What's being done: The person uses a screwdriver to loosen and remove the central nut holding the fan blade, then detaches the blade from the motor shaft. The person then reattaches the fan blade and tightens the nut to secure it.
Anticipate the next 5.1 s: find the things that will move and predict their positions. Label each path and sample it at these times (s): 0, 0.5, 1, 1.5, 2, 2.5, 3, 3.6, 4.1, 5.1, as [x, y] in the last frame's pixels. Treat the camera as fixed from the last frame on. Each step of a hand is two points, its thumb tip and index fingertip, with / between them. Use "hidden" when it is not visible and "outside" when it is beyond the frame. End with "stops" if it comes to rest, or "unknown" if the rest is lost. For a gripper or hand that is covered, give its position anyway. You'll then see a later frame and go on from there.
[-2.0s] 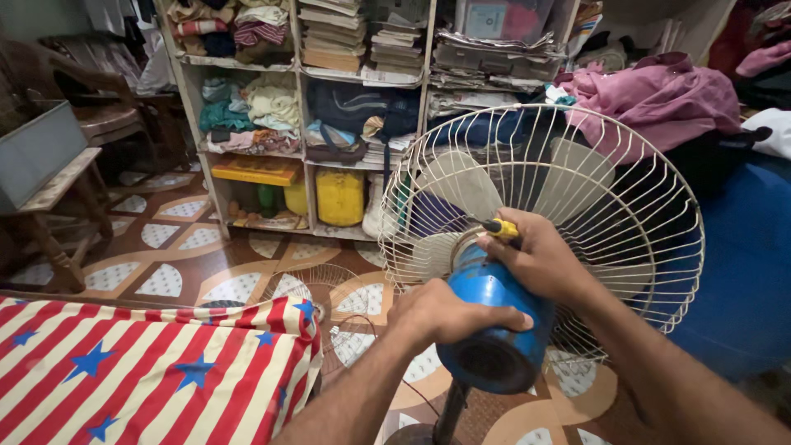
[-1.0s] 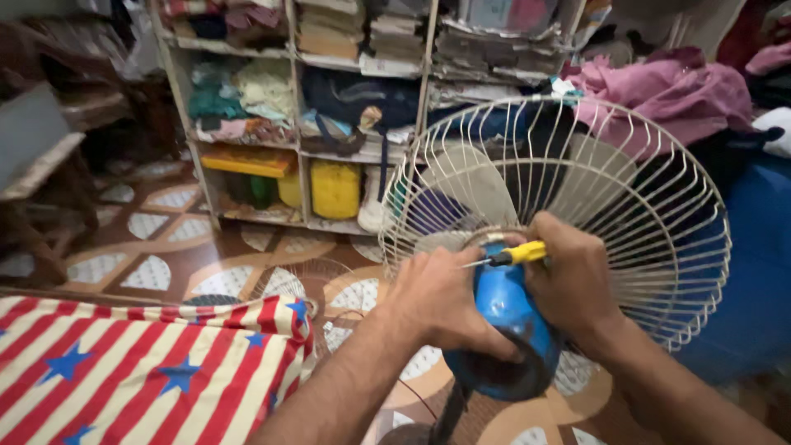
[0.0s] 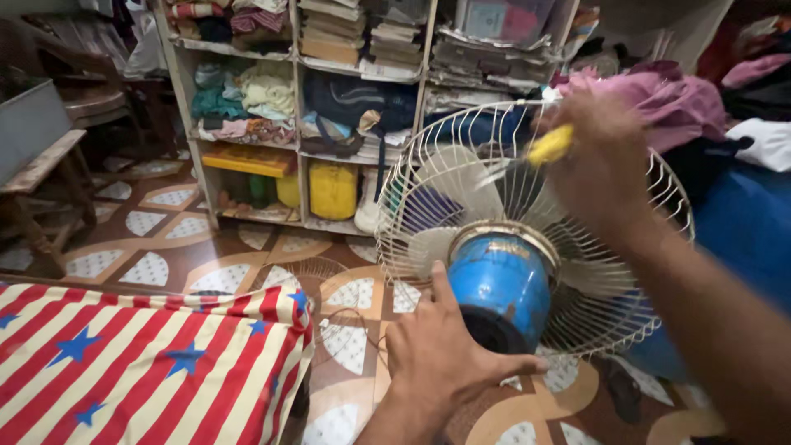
yellow-handled screwdriver: [540, 151] [592, 82] [591, 73] [597, 75] [615, 74] [628, 76] [618, 77] [624, 79] [619, 78] [493, 212]
left hand: [542, 369]/[420, 266] [538, 370]/[441, 287] [541, 366]/[440, 284] [537, 364]/[434, 281] [535, 362]/[435, 288] [537, 358]/[434, 286] [536, 363]/[438, 294] [533, 348]/[434, 299] [535, 352]/[429, 294] [527, 367]/[435, 292]
right hand: [548, 139]/[555, 128] [600, 94]/[609, 90] [603, 86]/[608, 92] [603, 90]/[612, 93] [606, 91]/[613, 97] [610, 97]/[618, 103] [606, 96]/[611, 99] [602, 97]/[609, 99] [604, 94]/[612, 93] [484, 245]/[485, 233]

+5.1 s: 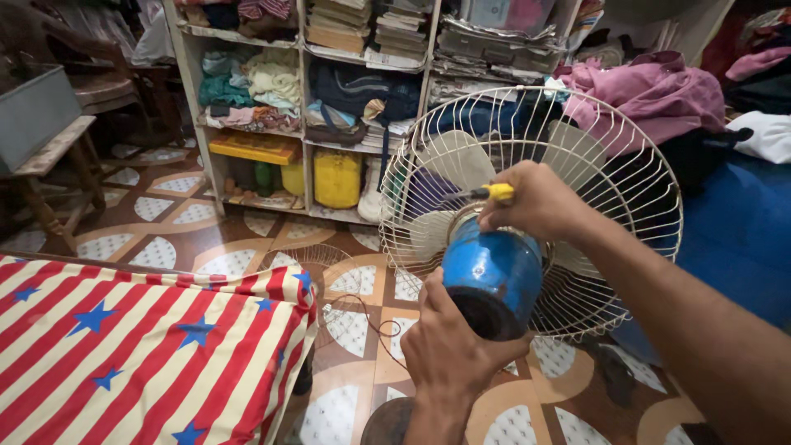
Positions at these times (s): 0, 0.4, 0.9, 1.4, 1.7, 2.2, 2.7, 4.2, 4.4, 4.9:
yellow-handled screwdriver: [494, 193] [483, 207] [466, 228] [465, 204] [462, 222] [462, 230] [452, 244] [459, 243] [457, 241] [512, 189]
standing fan with blue motor housing: [507, 237] [509, 238] [510, 248] [511, 244] [508, 248] [505, 249] [506, 254] [508, 250] [508, 248] [515, 234]
left hand: [525, 337]/[438, 268] [529, 339]/[439, 272] [529, 344]/[443, 273] [528, 342]/[442, 271] [527, 344]/[438, 271] [527, 344]/[437, 274] [527, 342]/[440, 280] [533, 346]/[438, 279] [533, 345]/[442, 279] [550, 297]/[438, 263]
right hand: [485, 225]/[486, 214] [477, 234]/[478, 212] [489, 234]/[482, 223] [484, 230]/[483, 213] [485, 228]/[480, 216] [483, 222]/[477, 217] [479, 234]/[465, 227] [492, 232]/[480, 215] [488, 229]/[477, 211] [518, 176]/[539, 182]

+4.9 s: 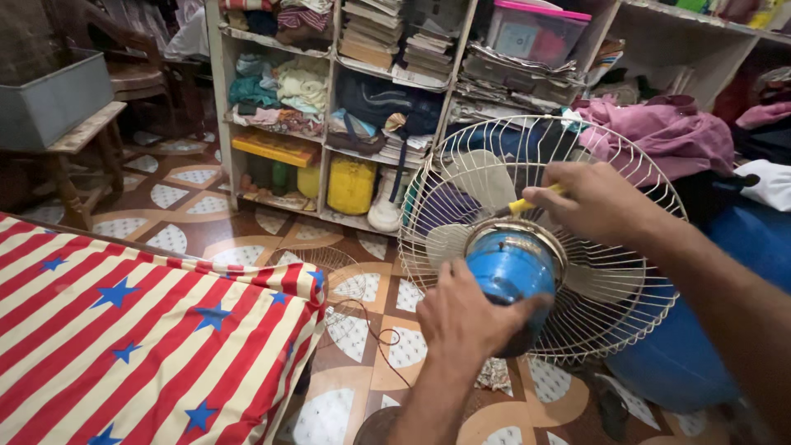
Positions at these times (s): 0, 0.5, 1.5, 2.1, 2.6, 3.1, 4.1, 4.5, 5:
yellow-handled screwdriver: [522, 204] [525, 190] [510, 197] [504, 198] [513, 201] [526, 203] stops
left hand: [550, 303]/[448, 267] [516, 247]/[496, 237] [493, 244]/[494, 237] [494, 243]/[494, 236] [495, 242]/[495, 230] [493, 243]/[496, 236] stops
right hand: [528, 192]/[546, 199] [530, 195]/[527, 173] [499, 212]/[510, 190] [483, 204]/[495, 190] [502, 191]/[505, 178] [526, 193]/[528, 184] stops

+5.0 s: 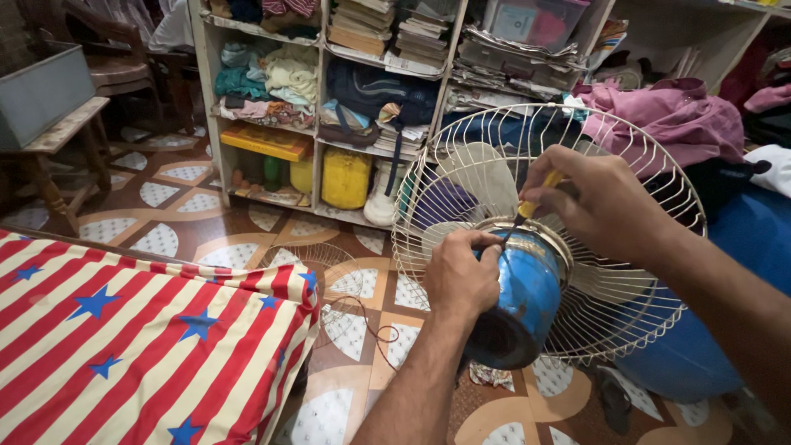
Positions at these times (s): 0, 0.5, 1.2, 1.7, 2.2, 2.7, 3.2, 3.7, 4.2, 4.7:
yellow-handled screwdriver: [529, 205] [531, 205] [518, 203] [511, 203] [505, 198] [514, 204] stops
right hand: [534, 193]/[533, 186] [535, 192]/[534, 184] [505, 195]/[520, 179] [498, 196]/[510, 174] [491, 202]/[496, 181] [503, 202]/[510, 178] [504, 198]/[521, 174] [503, 197]/[522, 176] [505, 198]/[523, 178] [503, 204]/[519, 180]

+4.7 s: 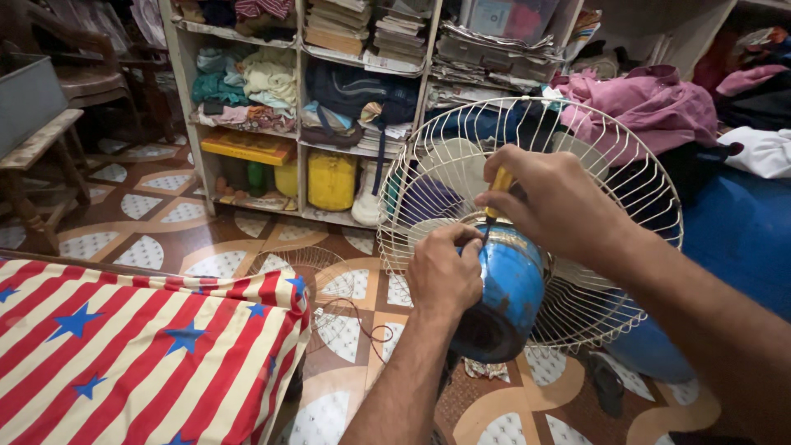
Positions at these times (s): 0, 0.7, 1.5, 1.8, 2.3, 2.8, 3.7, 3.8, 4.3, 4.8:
yellow-handled screwdriver: [496, 200] [495, 197] [473, 195] [463, 194] [463, 192] [464, 189] [451, 187] [455, 185] [461, 190] [466, 194]
right hand: [481, 201]/[495, 177] [476, 204]/[488, 178] [475, 207]/[474, 188] [460, 203]/[459, 182] [457, 209]/[464, 188] [452, 211]/[457, 179] [437, 207]/[430, 175] [442, 204]/[433, 169] [449, 194]/[439, 171] [451, 195]/[435, 169]

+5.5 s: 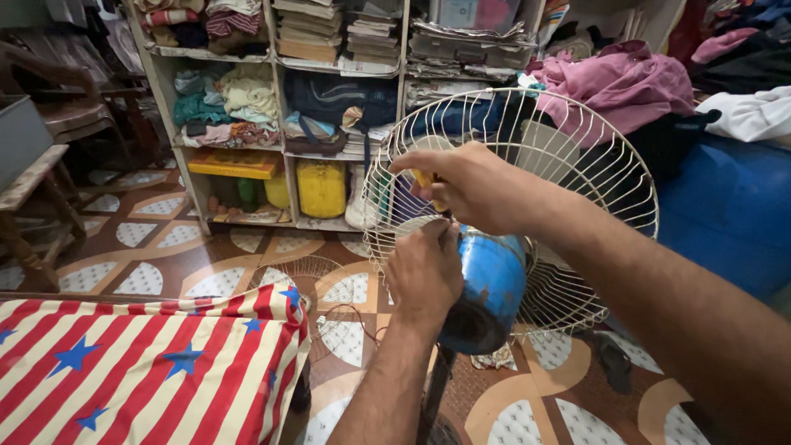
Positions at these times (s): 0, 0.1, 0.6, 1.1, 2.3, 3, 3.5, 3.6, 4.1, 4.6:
yellow-handled screwdriver: [430, 189] [429, 189] [430, 188] [436, 182] [441, 179] [437, 176] [444, 179] [444, 179] [448, 181] [438, 181]
right hand: [428, 190]/[396, 167] [429, 186]/[402, 169] [415, 192]/[400, 171] [420, 186]/[426, 156] [429, 180]/[411, 147] [427, 182]/[425, 146] [423, 182]/[410, 138] [435, 174]/[406, 141] [435, 185]/[434, 162] [438, 188]/[428, 153]

